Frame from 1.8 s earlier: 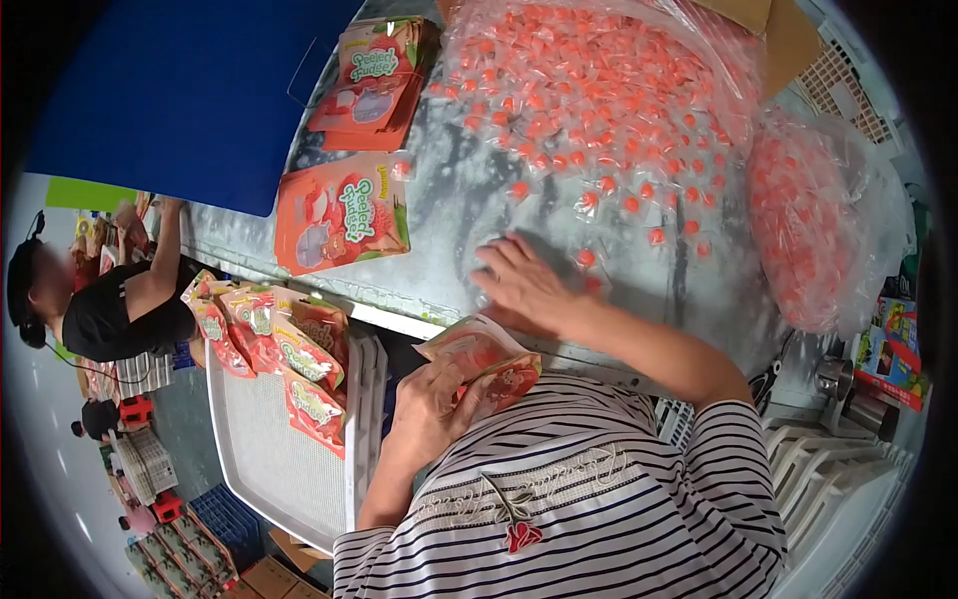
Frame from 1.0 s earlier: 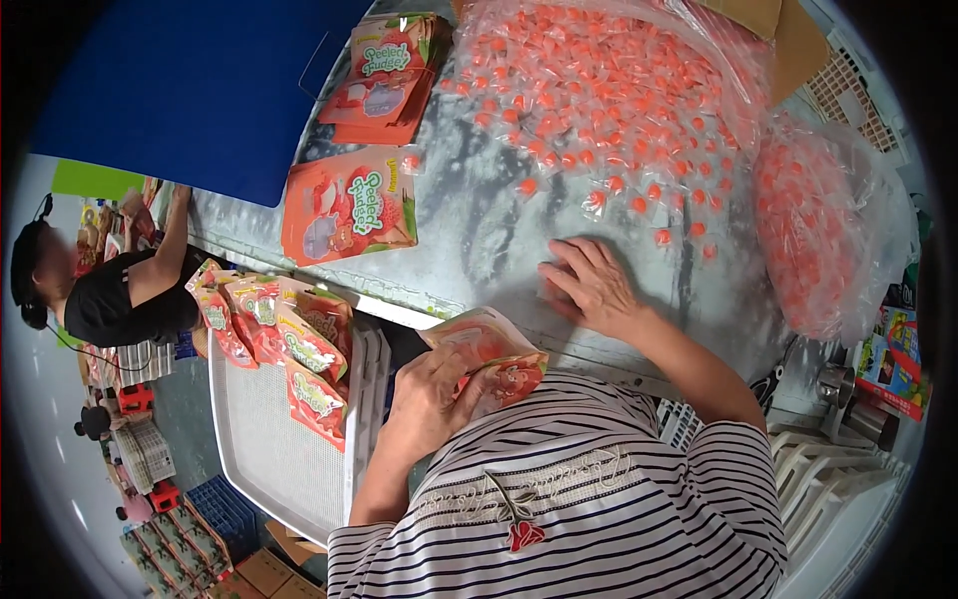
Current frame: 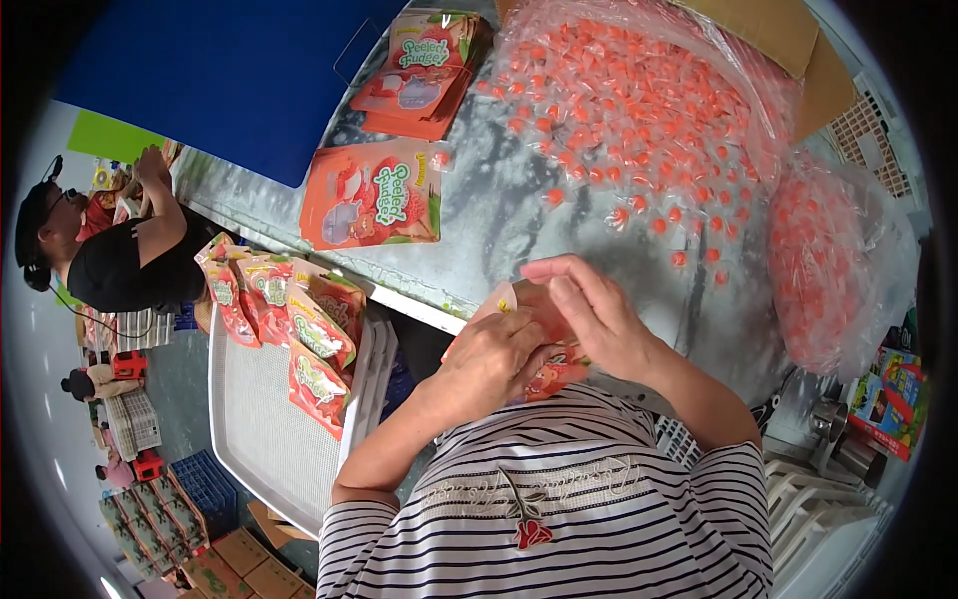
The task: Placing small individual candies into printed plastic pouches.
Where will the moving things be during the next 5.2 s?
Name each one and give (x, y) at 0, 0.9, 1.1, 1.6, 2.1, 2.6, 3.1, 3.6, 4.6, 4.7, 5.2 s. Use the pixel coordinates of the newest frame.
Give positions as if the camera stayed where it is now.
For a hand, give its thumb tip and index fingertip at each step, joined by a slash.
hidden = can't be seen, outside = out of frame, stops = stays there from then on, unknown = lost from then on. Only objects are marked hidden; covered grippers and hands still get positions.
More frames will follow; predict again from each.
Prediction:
red printed candy pouch: (524, 344) (529, 341) (534, 340) (528, 339) (504, 351) (510, 340) (514, 339) (518, 341) (545, 322) (548, 321) (535, 315)
handful of wrapped red candies: hidden hidden hidden hidden (655, 221) (658, 226) (633, 243) (622, 241) (652, 252) (621, 247) (564, 295)
left hand: (542, 353)/(550, 337) (523, 350)/(525, 334) (536, 354)/(534, 345) (547, 363)/(538, 353) (533, 419)/(547, 406) (509, 356)/(505, 351) (514, 356)/(505, 353) (514, 361)/(520, 346) (558, 343)/(549, 332) (564, 342)/(555, 331) (554, 345)/(555, 330)
right hand: (551, 283)/(538, 279) (564, 385)/(557, 366) (535, 373)/(530, 351) (593, 285)/(578, 279) (556, 380)/(535, 369) (638, 243)/(644, 217) (659, 245)/(679, 219) (584, 257)/(595, 208) (652, 214)/(641, 209) (626, 218)/(612, 208) (593, 300)/(578, 285)

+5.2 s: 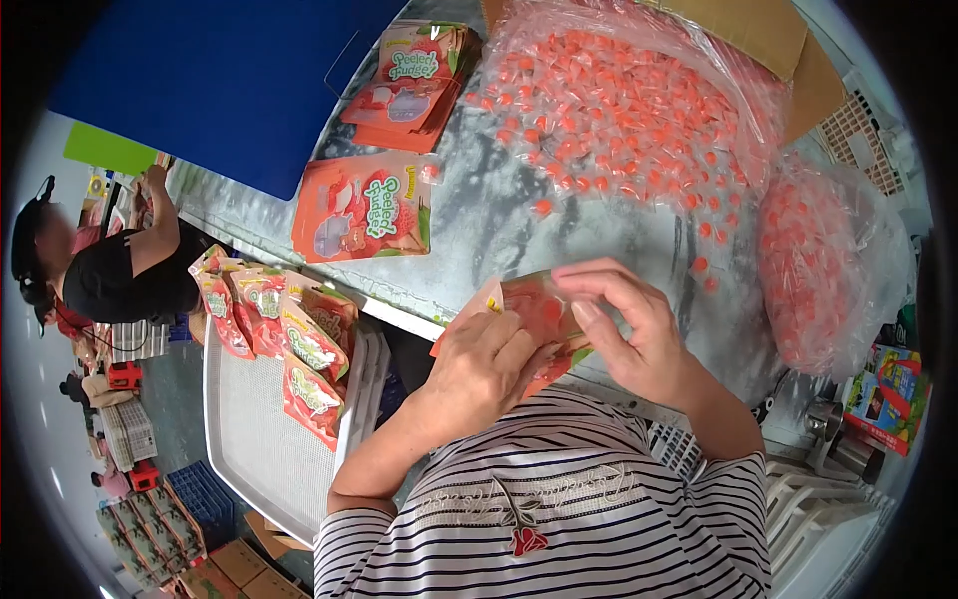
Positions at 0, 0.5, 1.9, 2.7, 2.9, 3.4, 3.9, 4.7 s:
red printed candy pouch: (524, 326) (511, 348) (511, 308) (518, 340) (515, 343) (512, 347) (446, 270) (269, 331)
left hand: (543, 356)/(544, 341) (554, 409)/(564, 388) (452, 278)/(473, 292) (488, 301)/(498, 297) (488, 301)/(500, 296) (507, 297)/(514, 290) (339, 332)/(324, 322) (333, 359)/(289, 380)
right hand: (580, 310)/(565, 296) (590, 425)/(594, 382) (567, 288)/(584, 239) (579, 275)/(562, 273) (555, 290)/(540, 282) (566, 280)/(560, 277) (548, 218)/(534, 203) (297, 287)/(303, 281)

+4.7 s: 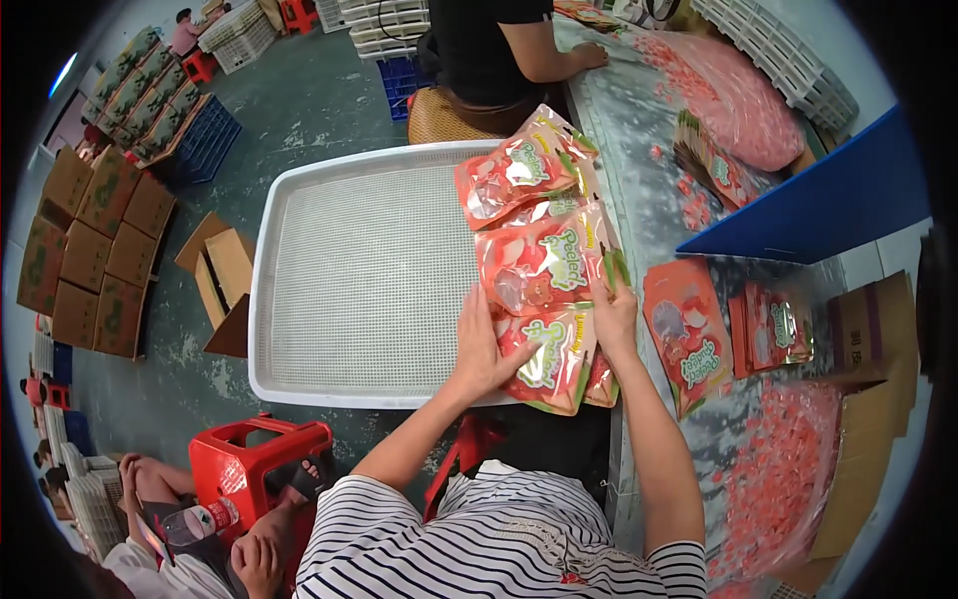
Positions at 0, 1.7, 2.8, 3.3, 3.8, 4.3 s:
red printed candy pouch: (689, 337) (681, 407) (690, 467) (661, 498) (653, 494) (657, 479)
left hand: (531, 342)/(476, 288) (623, 405)/(652, 380) (629, 482)/(650, 455) (683, 475)/(713, 442) (678, 478)/(721, 459) (665, 486)/(697, 472)
right hand: (593, 278)/(593, 276) (707, 437)/(719, 422) (704, 466)/(700, 473) (676, 491)/(689, 488) (676, 488)/(683, 477) (681, 486)/(683, 471)

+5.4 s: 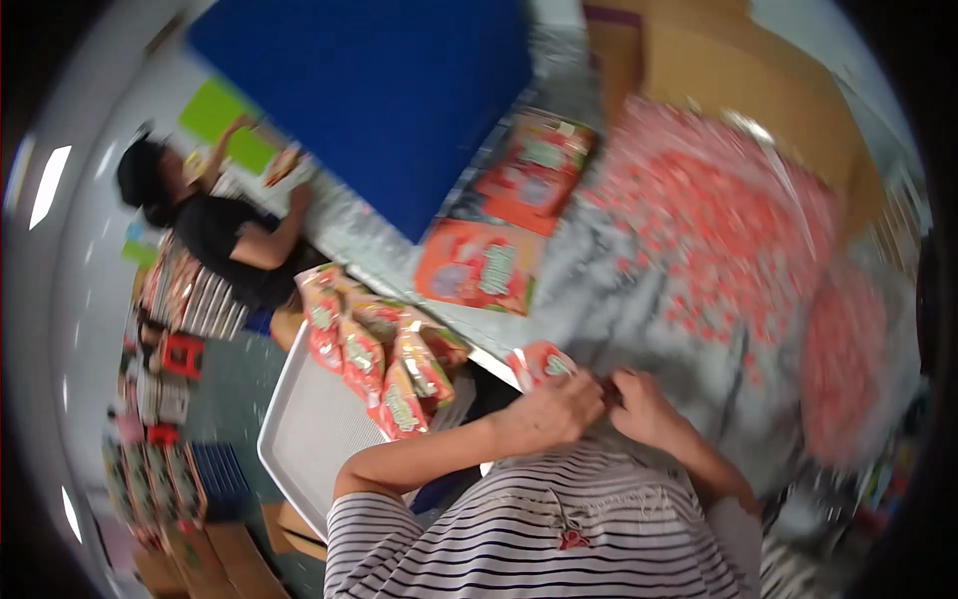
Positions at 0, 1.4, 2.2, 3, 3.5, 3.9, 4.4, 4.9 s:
red printed candy pouch: (546, 374) (525, 393) (534, 411) (543, 414) (541, 412) (539, 413) (572, 403) (579, 388)
handful of wrapped red candies: hidden (684, 330) (665, 356) (667, 385) (672, 378) (658, 381) (679, 377) (647, 389)
left hand: (578, 418)/(585, 401) (550, 361)/(536, 364) (558, 387)/(549, 386) (567, 396)/(560, 395) (562, 393)/(555, 391) (562, 394)/(556, 390) (591, 392)/(593, 379) (590, 408)/(611, 377)
right hand: (605, 397)/(610, 390) (684, 347)/(702, 319) (657, 362)/(671, 324) (684, 343)/(677, 331) (670, 408)/(701, 345) (630, 416)/(645, 363) (670, 378)/(671, 368) (646, 374)/(637, 374)

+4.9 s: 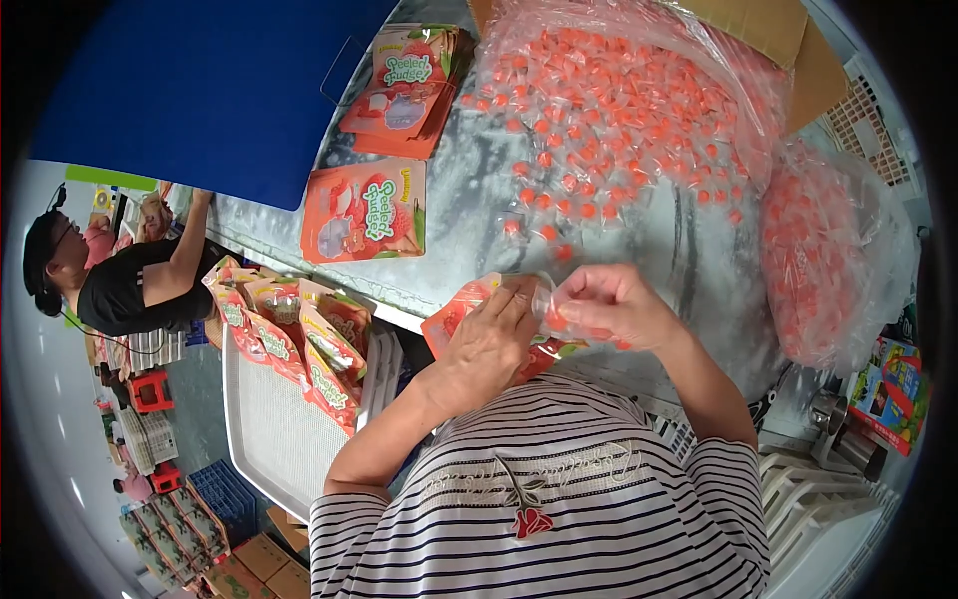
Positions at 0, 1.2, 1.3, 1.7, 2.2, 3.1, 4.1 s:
red printed candy pouch: (497, 326) (524, 322) (522, 320) (526, 316) (518, 301) (489, 320) (408, 357)
handful of wrapped red candies: (576, 319) (590, 266) (604, 272) hidden hidden hidden hidden
left hand: (516, 346)/(532, 307) (546, 331)/(561, 312) (545, 330)/(562, 311) (545, 329)/(563, 298) (539, 286)/(553, 266) (525, 375)/(538, 347) (407, 345)/(401, 337)
right hand: (571, 301)/(561, 301) (580, 254)/(574, 247) (586, 234)/(577, 231) (590, 245)/(573, 238) (517, 339)/(504, 325) (551, 328)/(544, 321) (519, 267)/(511, 229)

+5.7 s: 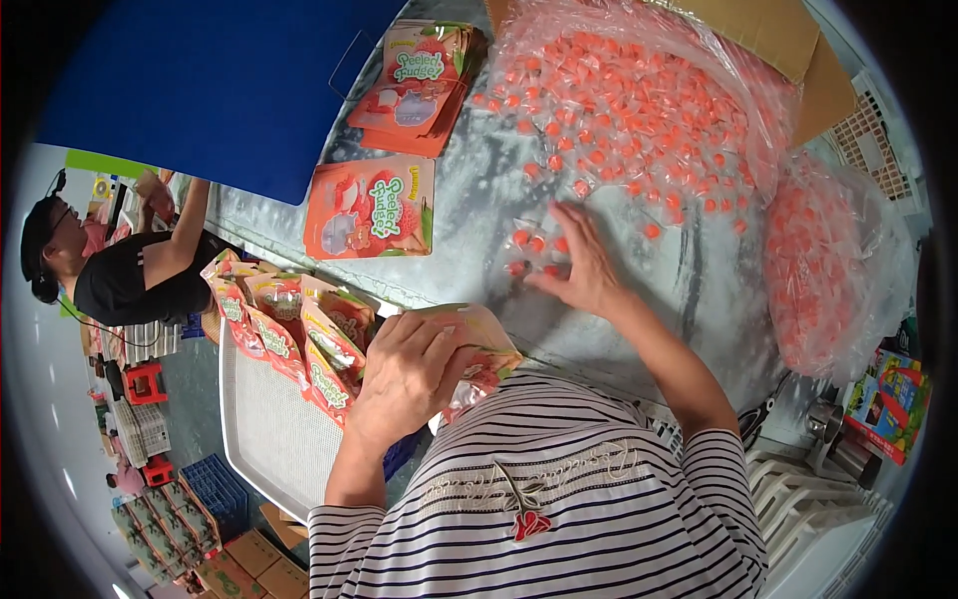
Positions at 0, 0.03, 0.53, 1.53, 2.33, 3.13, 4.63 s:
red printed candy pouch: (457, 362) (457, 363) (463, 362) (464, 350) (507, 318) (522, 318) (500, 325)
handful of wrapped red candies: (537, 255) (538, 254) (535, 256) (554, 279) (606, 243) hidden hidden
left hand: (465, 352)/(458, 339) (465, 353)/(458, 340) (467, 353)/(464, 342) (469, 344)/(463, 333) (510, 317)/(508, 305) (532, 316)/(527, 302) (470, 363)/(481, 344)
right hand: (530, 279)/(543, 210) (534, 276)/(549, 207) (555, 253)/(545, 218) (550, 312)/(547, 254) (595, 221)/(591, 217) (560, 316)/(554, 268) (586, 283)/(572, 263)

